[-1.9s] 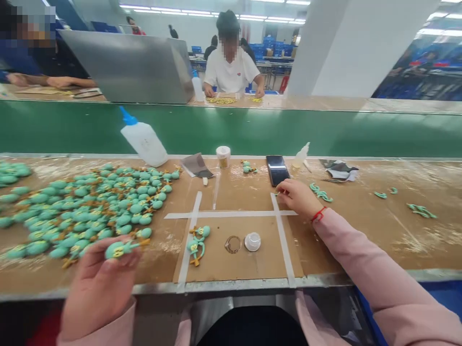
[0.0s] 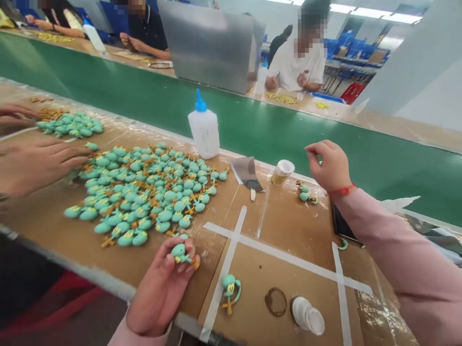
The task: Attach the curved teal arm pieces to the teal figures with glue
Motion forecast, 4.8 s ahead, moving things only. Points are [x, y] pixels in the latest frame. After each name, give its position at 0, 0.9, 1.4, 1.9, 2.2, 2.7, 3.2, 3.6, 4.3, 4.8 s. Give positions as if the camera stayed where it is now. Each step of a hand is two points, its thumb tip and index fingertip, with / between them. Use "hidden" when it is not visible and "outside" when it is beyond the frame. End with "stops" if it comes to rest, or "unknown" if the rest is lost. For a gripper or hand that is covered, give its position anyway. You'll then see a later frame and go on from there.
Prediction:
teal figure with curved arm attached: [230, 290] [287, 133] [281, 153] stops
teal figure with orange body: [182, 255] hidden hidden [178, 259] [215, 308] outside outside outside outside outside
curved teal arm piece: [344, 246] [344, 246] [344, 246] [344, 246] [341, 244] [359, 262] [397, 290] [411, 288] [379, 297] [359, 316]
right hand: [308, 162]/[302, 158] [282, 143]/[276, 134] [271, 145]/[271, 142] [374, 221]/[363, 216] [350, 247]/[342, 249] [363, 265]/[351, 262] [409, 287]/[386, 278] [420, 298]/[396, 271] [381, 306]/[362, 293] [358, 320]/[350, 321]

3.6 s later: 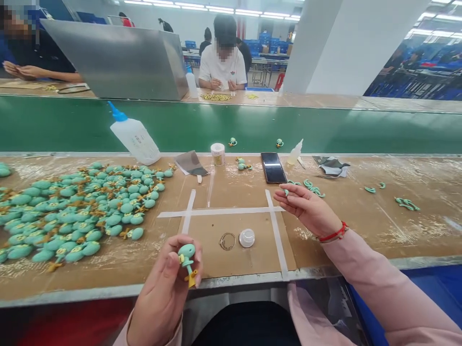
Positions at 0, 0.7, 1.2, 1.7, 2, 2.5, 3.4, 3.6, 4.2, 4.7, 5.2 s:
teal figure with orange body: [188, 260] [189, 266] [203, 275] [204, 281] [206, 280] [203, 276] [205, 272] [207, 274] [210, 271] [216, 275] [220, 272]
curved teal arm piece: [286, 192] [271, 205] [259, 221] [249, 226] [248, 228] [251, 225] [255, 235] [254, 236] [252, 254] [233, 272] [234, 269]
left hand: [179, 249]/[192, 246] [178, 257]/[194, 253] [198, 266]/[202, 260] [206, 276]/[206, 268] [206, 277]/[207, 265] [202, 268]/[206, 260] [204, 268]/[208, 257] [206, 272]/[208, 259] [213, 275]/[214, 253] [225, 284]/[217, 255] [229, 278]/[224, 253]
right hand: [288, 194]/[282, 188] [270, 209]/[268, 209] [257, 221]/[261, 228] [245, 228]/[257, 236] [245, 229]/[257, 237] [250, 226]/[260, 235] [260, 234]/[267, 243] [260, 235]/[267, 244] [255, 252]/[255, 261] [237, 268]/[231, 282] [238, 274]/[237, 286]

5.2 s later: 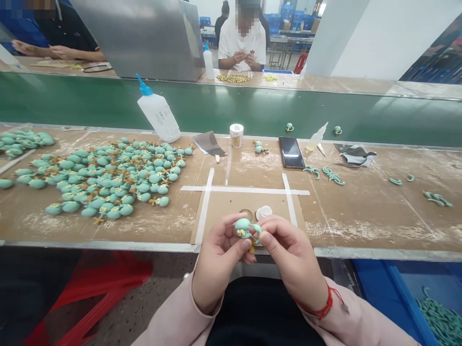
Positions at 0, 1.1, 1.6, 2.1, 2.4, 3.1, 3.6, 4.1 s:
teal figure with orange body: [244, 232] [260, 219] [266, 230] [268, 238] [268, 238] [266, 240] [268, 248] [265, 243]
curved teal arm piece: [258, 230] [258, 235] [267, 250] [268, 260] [268, 261] [267, 260] [269, 268] [266, 265]
right hand: [261, 234]/[259, 245] [246, 233]/[262, 223] [271, 262]/[270, 225] [275, 267]/[276, 241] [274, 271]/[278, 243] [271, 263]/[274, 241] [272, 254]/[280, 247] [267, 251]/[277, 246]

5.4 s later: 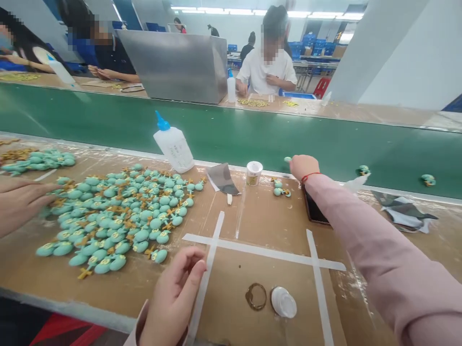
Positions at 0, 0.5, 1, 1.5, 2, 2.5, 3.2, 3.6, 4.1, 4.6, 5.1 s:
teal figure with orange body: [288, 161] [321, 189] stops
teal figure with orange body: [157, 256] [163, 259] [188, 277] [238, 310] outside [251, 337] [233, 334] [231, 334] [231, 333] [228, 330] [226, 329]
curved teal arm piece: hidden hidden [356, 236] [354, 234] [363, 260] [335, 312] [304, 286] [303, 287] [315, 304] [305, 307] [304, 310]
left hand: [201, 262]/[203, 259] [159, 266]/[166, 252] unknown
right hand: [287, 161]/[291, 163] [310, 165]/[316, 169] [364, 238]/[365, 240] [359, 244]/[362, 249] [358, 254]/[361, 255] [337, 318]/[339, 316] [296, 292]/[316, 303] [295, 293]/[318, 304] [311, 316]/[337, 325] [310, 318]/[330, 320] [310, 319]/[328, 321]

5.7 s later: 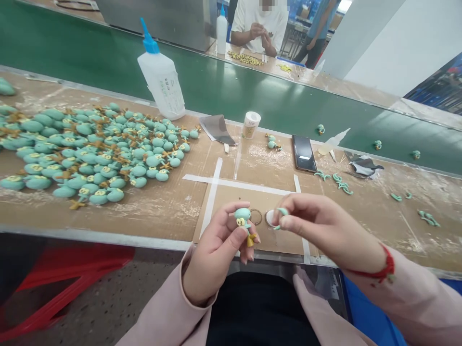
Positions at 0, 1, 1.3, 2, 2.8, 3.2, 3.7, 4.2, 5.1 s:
teal figure with orange body: [244, 222] [280, 239] [286, 239] [305, 268] [310, 288] [305, 279] [305, 280] [299, 264] [249, 212]
curved teal arm piece: [283, 215] [292, 239] [293, 240] [302, 289] [306, 320] [302, 313] [302, 311] [297, 294] [255, 203]
left hand: [247, 224]/[248, 206] [283, 250]/[282, 212] [278, 250]/[285, 211] [297, 291]/[300, 261] [303, 331]/[311, 301] [301, 326]/[305, 297] [296, 315]/[302, 293] [282, 291]/[286, 269] [255, 202]/[244, 218]
right hand: [279, 218]/[288, 226] [289, 249]/[298, 262] [296, 244]/[302, 258] [307, 279]/[334, 274] [296, 333]/[311, 298] [290, 319]/[303, 288] [290, 320]/[318, 298] [308, 311]/[307, 279] [325, 196]/[322, 197]

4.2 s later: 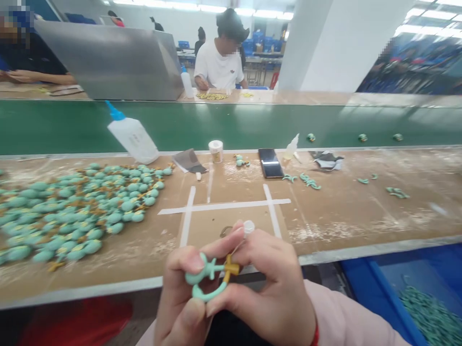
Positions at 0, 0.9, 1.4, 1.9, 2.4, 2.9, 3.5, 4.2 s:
teal figure with orange body: [206, 269] [208, 234] [198, 237] [198, 237] [198, 237] [198, 237] hidden hidden
teal figure with orange body: [135, 217] [135, 217] [137, 221] [146, 219] [157, 223] [163, 242] [187, 249] [198, 238]
curved teal arm piece: [210, 294] [216, 224] [206, 237] [206, 237] [206, 237] [206, 237] hidden hidden
curved teal arm piece: hidden [316, 189] [309, 184] [304, 181] [310, 183] [310, 185] [307, 184] [301, 184]
left hand: [195, 294]/[200, 275] [211, 223]/[211, 240] [138, 225]/[135, 222] [159, 221]/[150, 221] [155, 227]/[151, 213] [158, 245]/[170, 232] [184, 241]/[193, 235] [198, 238]/[198, 220]
right hand: [200, 303]/[230, 281] [287, 200]/[289, 201] [303, 189]/[307, 191] [307, 185]/[306, 186] [313, 184]/[310, 184] [312, 189]/[313, 192] [313, 197]/[308, 193] [298, 188]/[295, 194]

